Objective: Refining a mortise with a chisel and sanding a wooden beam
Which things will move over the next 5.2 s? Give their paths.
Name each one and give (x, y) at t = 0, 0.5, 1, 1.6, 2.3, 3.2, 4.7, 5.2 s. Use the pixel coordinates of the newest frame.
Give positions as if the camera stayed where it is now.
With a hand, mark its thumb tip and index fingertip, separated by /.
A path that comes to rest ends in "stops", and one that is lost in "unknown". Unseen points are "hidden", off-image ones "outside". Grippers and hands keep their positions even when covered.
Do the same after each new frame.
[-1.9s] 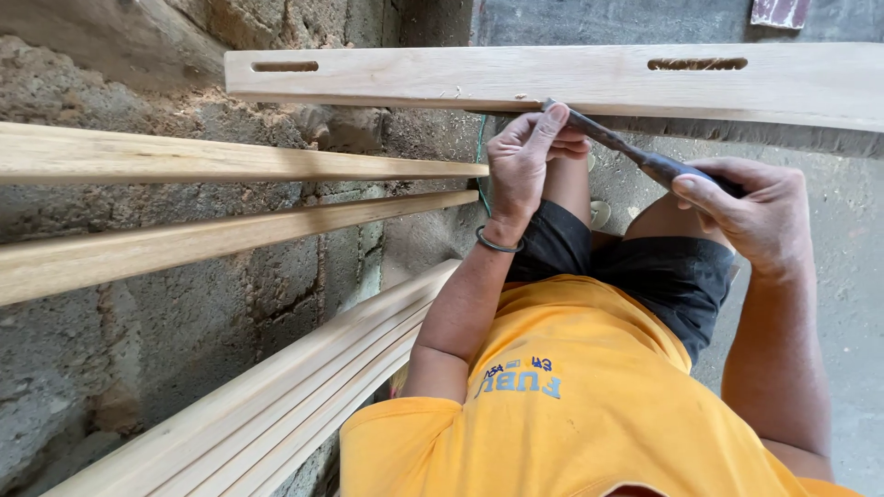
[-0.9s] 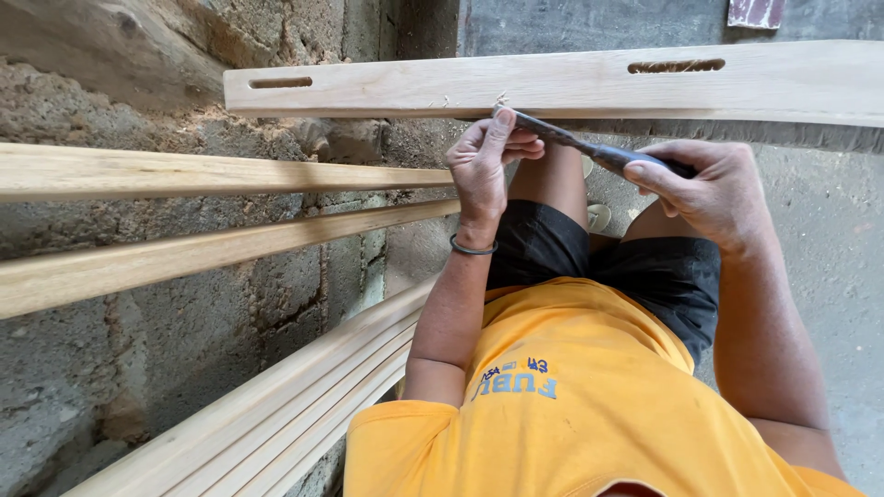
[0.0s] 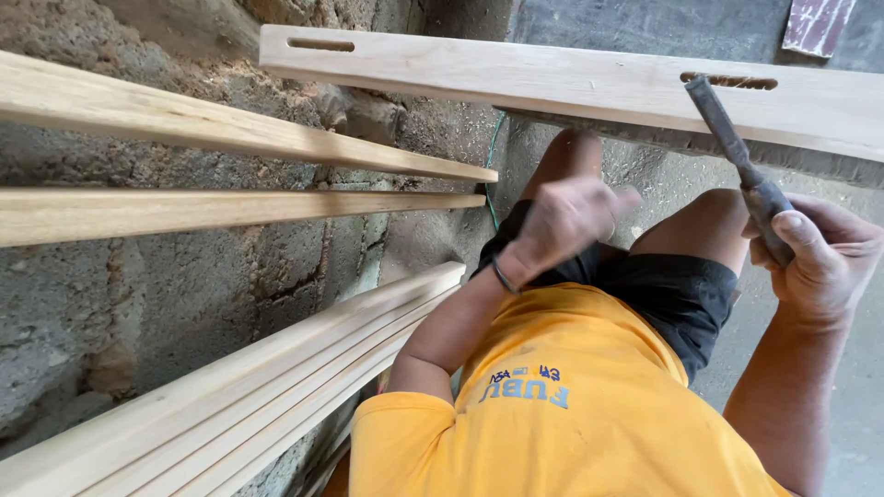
chisel with blue handle: (746, 170) (701, 180) (643, 186) (527, 141) (522, 138) (530, 135) (453, 125) (441, 122)
left hand: (633, 206)/(611, 217) (525, 107)/(525, 120) (389, 92)/(407, 105) (467, 99)/(474, 102) (458, 97)/(464, 106) (467, 95)/(473, 107) (396, 95)/(390, 85) (378, 92)/(380, 93)
right hand: (781, 212)/(764, 201) (738, 215)/(726, 206) (681, 211)/(675, 201) (563, 165)/(560, 160) (558, 160)/(554, 158) (569, 156)/(567, 157) (479, 148)/(481, 142) (471, 146)/(474, 139)

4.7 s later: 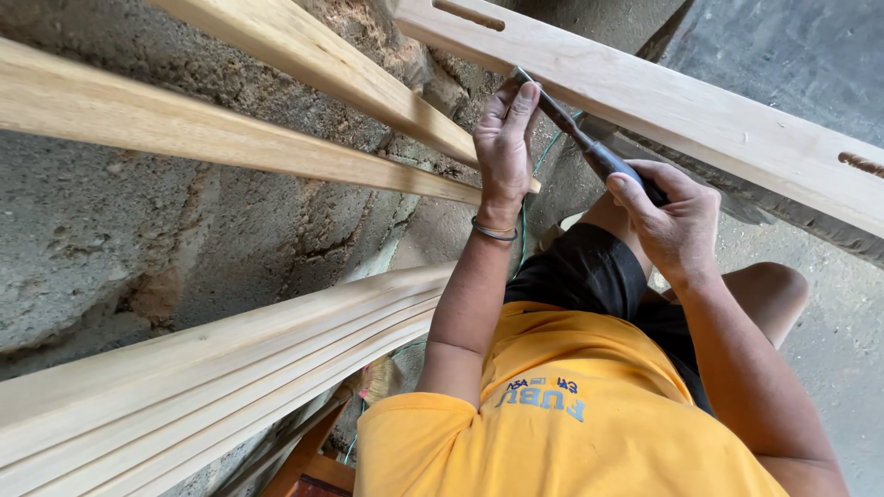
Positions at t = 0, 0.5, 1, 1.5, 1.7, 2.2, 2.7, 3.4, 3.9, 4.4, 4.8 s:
chisel with blue handle: (586, 142) (575, 136) (583, 143) (584, 142) (575, 139) (555, 132) (608, 157) (596, 151) (574, 138) (577, 138) (543, 136)
left hand: (529, 93)/(524, 81) (513, 85)/(514, 87) (525, 91)/(526, 92) (528, 92)/(530, 92) (514, 85)/(517, 86) (493, 80)/(494, 80) (553, 102)/(553, 102) (540, 96)/(541, 101) (513, 84)/(518, 91) (517, 79)/(521, 89) (475, 89)/(480, 90)
right hand: (616, 175)/(616, 169) (606, 170)/(608, 163) (613, 179)/(625, 157) (616, 176)/(628, 158) (603, 169)/(613, 150) (580, 162)/(589, 139) (638, 190)/(651, 171) (632, 184)/(642, 169) (606, 169)/(614, 149) (614, 166)/(621, 151) (581, 165)/(585, 142)

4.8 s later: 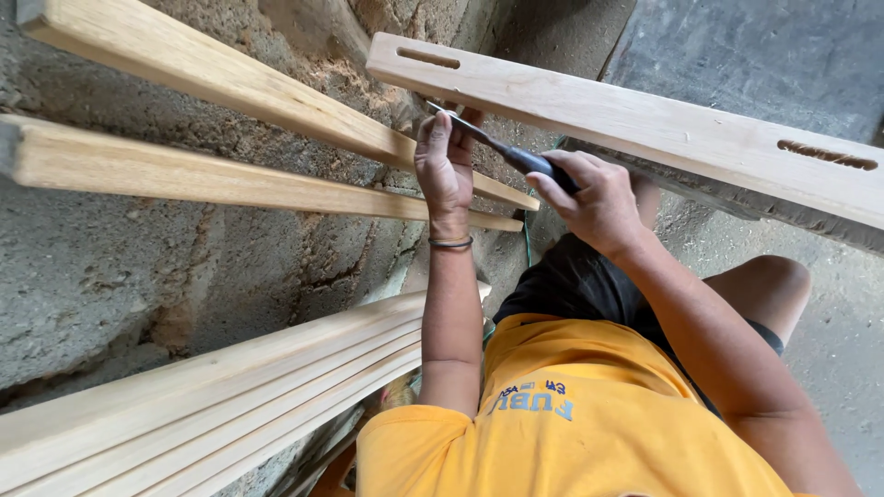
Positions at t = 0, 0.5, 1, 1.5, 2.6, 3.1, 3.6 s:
chisel with blue handle: (504, 150) (555, 155) (543, 153) (521, 144) outside outside outside
long pale wooden beam with mortises: (840, 178) (840, 178) (840, 178) (840, 178) outside outside outside
left hand: (441, 117)/(446, 116) (499, 116)/(501, 114) (485, 113)/(488, 115) (462, 101)/(463, 102) (695, 158)/(685, 199) outside outside
right hand: (539, 173)/(540, 153) (582, 184)/(592, 165) (570, 178)/(577, 160) (555, 171)/(558, 153) outside outside outside

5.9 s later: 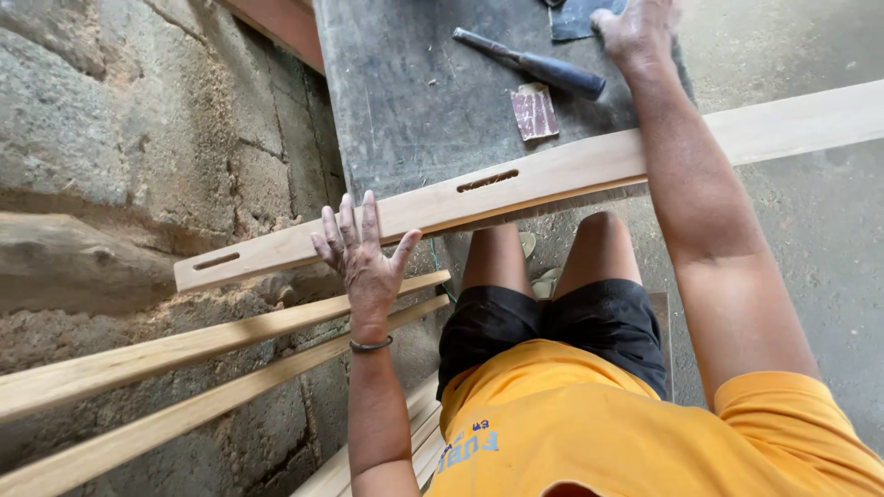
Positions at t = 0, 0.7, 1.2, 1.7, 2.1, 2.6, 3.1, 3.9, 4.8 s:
long pale wooden beam with mortises: (573, 168) (569, 172) (600, 163) (603, 161) (598, 163) (596, 158) (586, 161) (568, 148) (545, 130)
dark blue-grey sandpaper piece: (586, 17) (588, 180) (778, 127) outside outside outside (824, 136) (844, 77) (605, 111)
left hand: (417, 235)/(369, 195) (565, 210)/(544, 145) (597, 197)/(565, 141) (600, 195)/(569, 140) (596, 196)/(567, 141) (592, 193)/(564, 137) (587, 193)/(566, 138) (473, 192)/(456, 154) (461, 146)/(440, 144)
right hand: (594, 11)/outside (573, 217)/(574, 175) (845, 161)/(823, 113) outside outside outside (816, 148)/(866, 116) (829, 109)/(845, 67) (592, 147)/(598, 106)

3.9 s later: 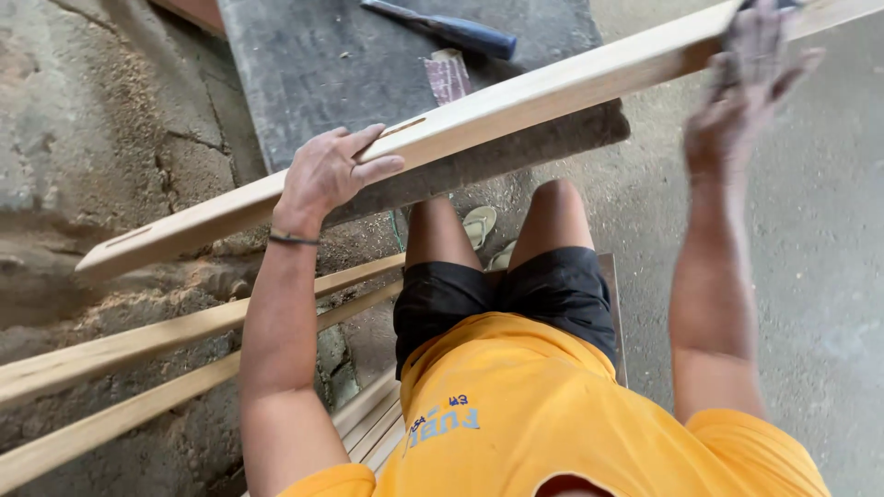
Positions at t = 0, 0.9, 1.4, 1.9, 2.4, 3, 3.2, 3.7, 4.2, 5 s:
long pale wooden beam with mortises: (490, 113) (467, 96) (467, 96) (469, 101) (461, 103) (424, 130) (427, 131) (466, 98) (458, 99) (446, 105)
dark blue-grey sandpaper piece: (753, 21) (524, 71) outside (649, 6) (363, 133) (324, 166) (346, 152) (357, 120) (320, 143) (75, 239)
left hand: (395, 165)/(380, 128) (378, 118)/(360, 118) (361, 96)/(355, 113) (269, 134)/(267, 147) (242, 145)/(228, 140) (341, 178)/(321, 137) (339, 168)/(330, 132) (398, 151)/(376, 116) (355, 164)/(322, 140) (109, 231)/(87, 216)
right hand: (735, 54)/(748, 9) (513, 110)/(512, 66) outside (621, 47)/(601, 24) (390, 154)/(343, 142) (334, 168)/(322, 163) (367, 127)/(357, 132) (456, 88)/(463, 63) (451, 83)/(461, 68) (448, 79)/(454, 69)

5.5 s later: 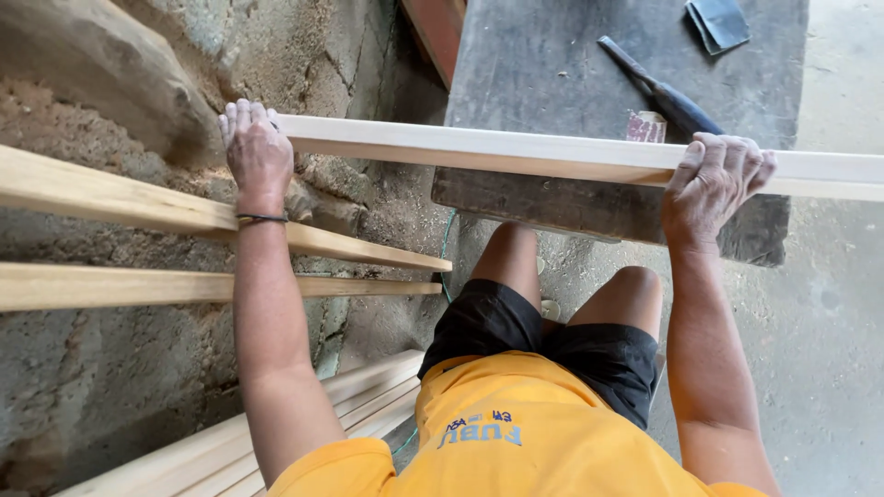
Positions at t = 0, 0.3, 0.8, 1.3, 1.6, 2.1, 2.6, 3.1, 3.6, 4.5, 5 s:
long pale wooden beam with mortises: (691, 166) (693, 166) (695, 164) (695, 166) (679, 163) (669, 165) (703, 170) (701, 194) (684, 186) stops
dark blue-grey sandpaper piece: (258, 124) (451, 137) (270, 132) (620, 146) (403, 134) (464, 157) (507, 153) (547, 149) (586, 145) (307, 77) (607, 147)
left hand: (275, 116)/(266, 105) (461, 145)/(466, 135) (300, 134)/(305, 126) (642, 165)/(642, 151) (421, 154)/(410, 122) (489, 178)/(470, 144) (320, 108)/(325, 117) (342, 68)/(344, 72) (591, 180)/(593, 142) (313, 91)/(324, 98) (627, 185)/(626, 146)
right hand: (697, 145)/(693, 141) (700, 145)/(695, 143) (704, 143)/(696, 139) (705, 145)/(697, 141) (699, 144)/(693, 140) (697, 145)/(686, 139) (825, 132)/(794, 161) (806, 149)/(792, 185) (785, 164)/(775, 172) (776, 162)/(758, 177) (783, 161)/(766, 177)

